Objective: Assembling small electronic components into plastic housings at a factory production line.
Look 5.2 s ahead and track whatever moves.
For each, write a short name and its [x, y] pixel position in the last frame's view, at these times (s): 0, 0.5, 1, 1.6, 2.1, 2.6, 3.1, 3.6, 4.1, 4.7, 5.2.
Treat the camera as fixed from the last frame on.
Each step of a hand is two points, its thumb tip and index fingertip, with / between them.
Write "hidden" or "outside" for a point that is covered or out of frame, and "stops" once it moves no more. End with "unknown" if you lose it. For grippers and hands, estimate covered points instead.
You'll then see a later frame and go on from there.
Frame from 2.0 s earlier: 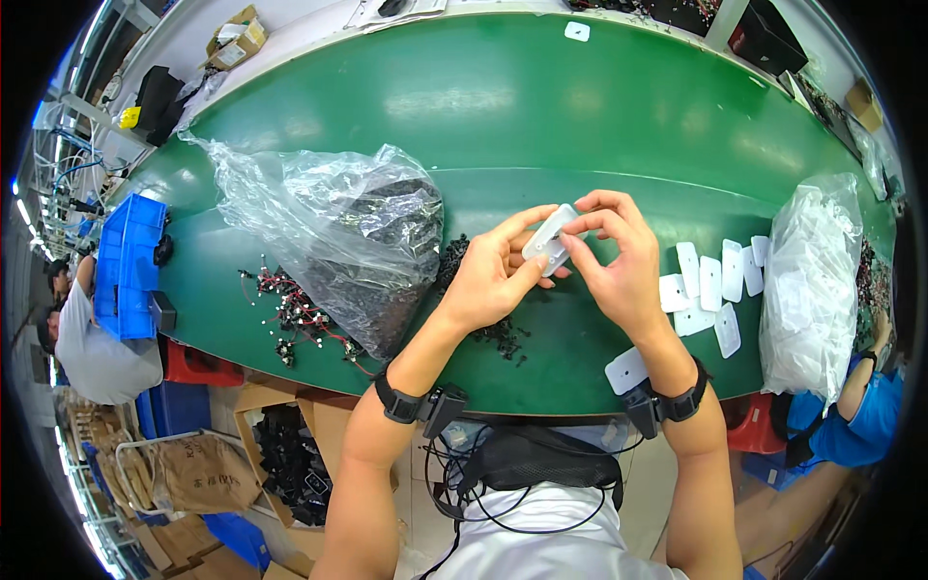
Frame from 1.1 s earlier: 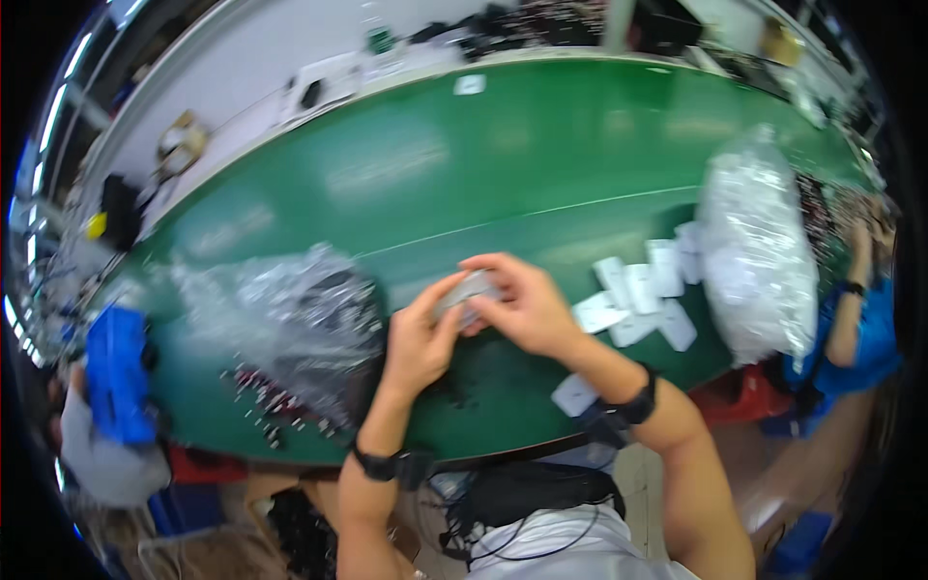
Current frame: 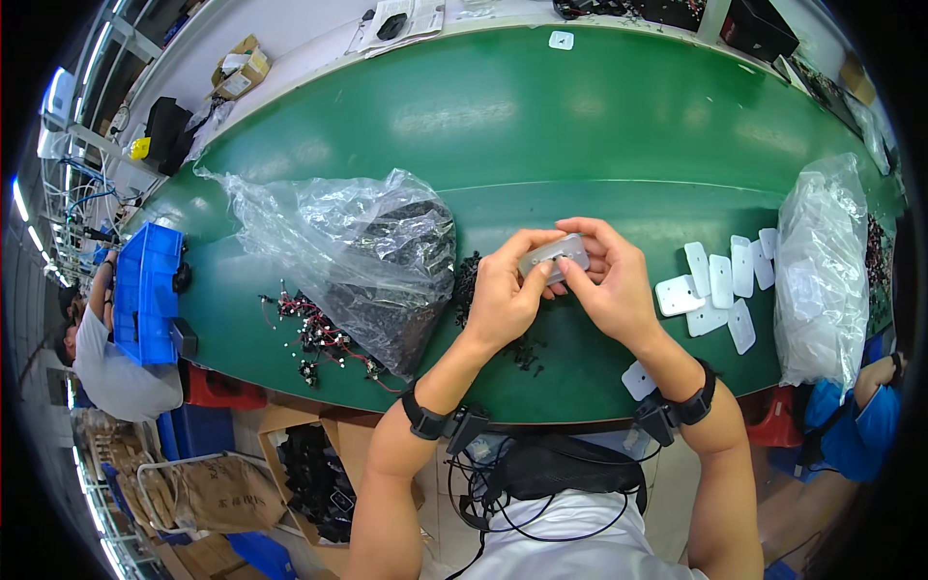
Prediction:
white plastic housing: [554, 258] [544, 249] [589, 50] stops
white plastic housing: [639, 380] [639, 380] [639, 380] [629, 361] [532, 247] [539, 235] [552, 241] [556, 264] [562, 251] stops
left hand: [553, 261]/[561, 237] [545, 248]/[531, 210] [531, 233]/[524, 209] [536, 234]/[536, 219] [538, 233]/[541, 226] [539, 241]/[537, 211] [549, 258]/[545, 221] [561, 280]/[551, 215] [571, 269]/[557, 215] [559, 262]/[560, 219] [561, 262]/[569, 218]
right hand: [567, 261]/[562, 227] [572, 234]/[567, 206] [634, 148]/[635, 133] [643, 375]/[648, 338] [563, 257]/[559, 238] [564, 289]/[566, 281] [595, 250]/[602, 247] [576, 258]/[578, 246] [577, 250]/[585, 243] stops

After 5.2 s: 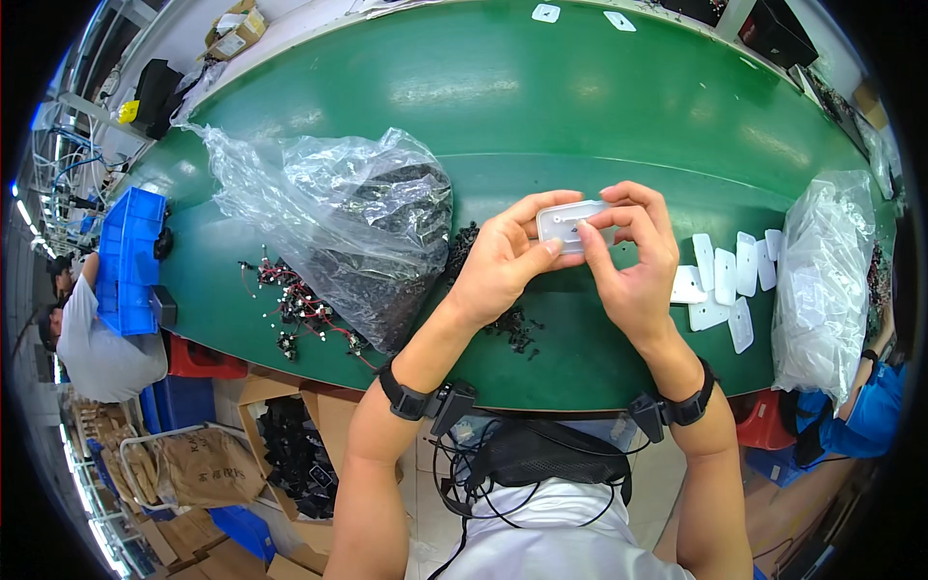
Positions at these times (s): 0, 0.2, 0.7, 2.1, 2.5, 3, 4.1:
white plastic housing: [573, 228] [575, 228] [566, 230] [561, 236] stops
left hand: [568, 240]/[577, 194] [571, 243]/[581, 195] [564, 231]/[573, 198] [565, 233]/[570, 207] [559, 230]/[564, 208] stops
right hand: [586, 228]/[598, 223] [589, 226]/[601, 219] [581, 232]/[596, 229] [579, 238]/[583, 203] [572, 238]/[572, 207] stops

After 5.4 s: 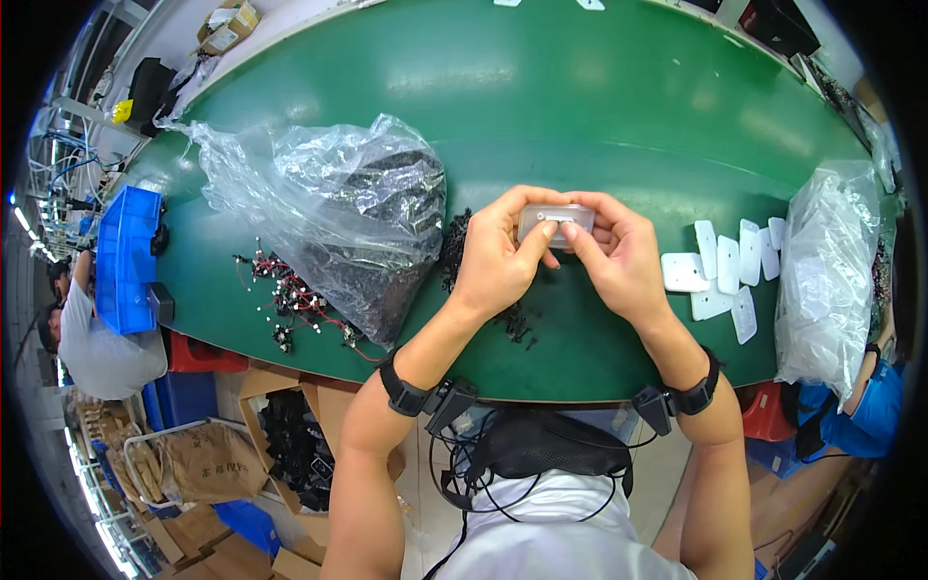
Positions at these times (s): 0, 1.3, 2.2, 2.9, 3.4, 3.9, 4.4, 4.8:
white plastic housing: [557, 225] [643, 37] stops
clear water bottle with green label: hidden outside outside [538, 542] [545, 525] outside hidden hidden
white and green bottle cap: hidden outside outside outside outside [696, 374] [657, 319] [652, 337]
left hand: [559, 222]/[564, 201] [481, 245]/[476, 217] [521, 209]/[330, 97] [549, 495]/[519, 468] [498, 563]/[572, 499] outside unknown
right hand: [569, 227]/[566, 202] outside [535, 93]/outside outside/[695, 562] outside [682, 396]/[671, 363] [644, 344]/[641, 302] [645, 362]/[644, 314]

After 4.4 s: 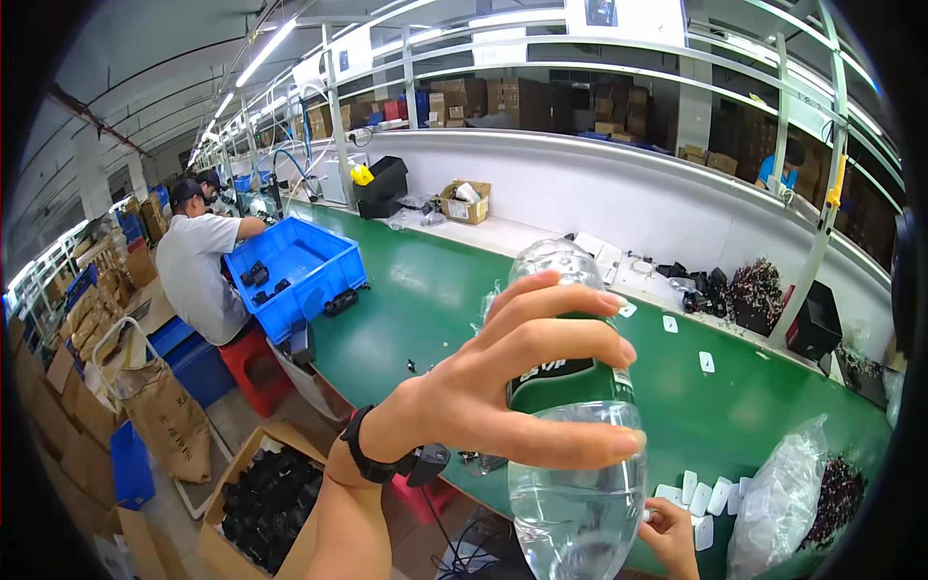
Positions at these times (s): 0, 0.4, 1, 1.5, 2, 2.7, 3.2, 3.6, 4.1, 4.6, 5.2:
clear water bottle with green label: [571, 413] [580, 435] [561, 577] outside [575, 567] [600, 543] [620, 348] [652, 247] [635, 261] stops
white and green bottle cap: [645, 515] [641, 513] [661, 487] [637, 499] [628, 493] [643, 489] [661, 279] [667, 214] hidden hidden hidden
left hand: [584, 443]/[630, 455] [588, 453]/[610, 446] outside/[596, 545] outside/[601, 550] outside/[600, 545] outside/[614, 536] [595, 426]/[573, 365] [512, 500]/[518, 482] [510, 518]/[525, 507] outside outside
right hand: [632, 529]/[639, 504] [632, 527]/[640, 502] [633, 567]/[634, 538] [642, 555]/[629, 543] [639, 535]/[626, 520] [666, 465]/[655, 477] [608, 395]/[620, 348] [637, 266]/[657, 255] [632, 303]/[647, 283] [559, 404]/[604, 356] [692, 526]/[702, 503]

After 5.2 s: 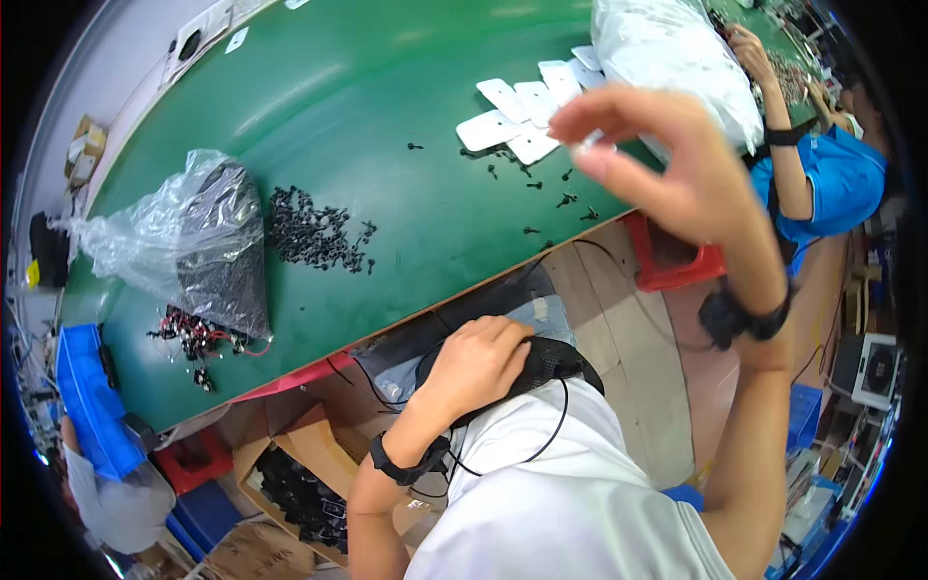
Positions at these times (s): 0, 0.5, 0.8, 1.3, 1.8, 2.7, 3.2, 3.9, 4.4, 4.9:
pile of small black plastic pins: [312, 232] [312, 232] [312, 232] [312, 232] [312, 232] [312, 232] [322, 204] [299, 198] [353, 185] [329, 192]
left hand: [529, 352]/[531, 340] [503, 348]/[509, 337] [490, 350]/[494, 335] [464, 344]/[465, 328] [466, 342]/[472, 329] [423, 305]/[383, 265] [353, 237]/[311, 189] [260, 272]/[256, 227] [251, 309]/[257, 289] [266, 292]/[261, 277]
right hand: [587, 155]/[567, 108] [479, 233]/[543, 167] [442, 232]/[486, 167] [346, 239]/[368, 166] [465, 250]/[497, 171] [396, 217]/[423, 133] [335, 203]/[316, 160] [311, 238]/[284, 147] [285, 255]/[268, 169] [293, 216]/[272, 179]

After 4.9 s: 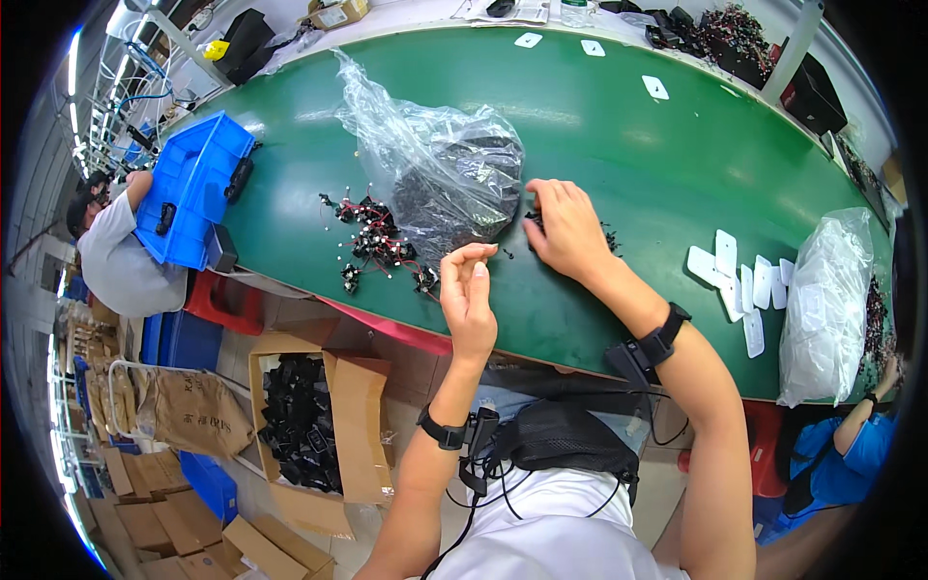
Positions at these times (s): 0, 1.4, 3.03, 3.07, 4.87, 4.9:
white plastic housing: [706, 267] [706, 267] [638, 213] [637, 213] [650, 229] [650, 229]
pile of small black plastic pins: [568, 232] [623, 243] [646, 233] stops
left hand: [479, 265]/[482, 250] [569, 231]/[572, 212] [630, 201]/[632, 182] [631, 202]/[633, 183] [646, 228]/[656, 207] [646, 228]/[656, 208]
right hand: [527, 225]/[534, 186] [601, 263]/[610, 214] [663, 274]/[669, 267] [664, 274]/[670, 268] [669, 234]/[675, 225] [670, 234]/[675, 226]

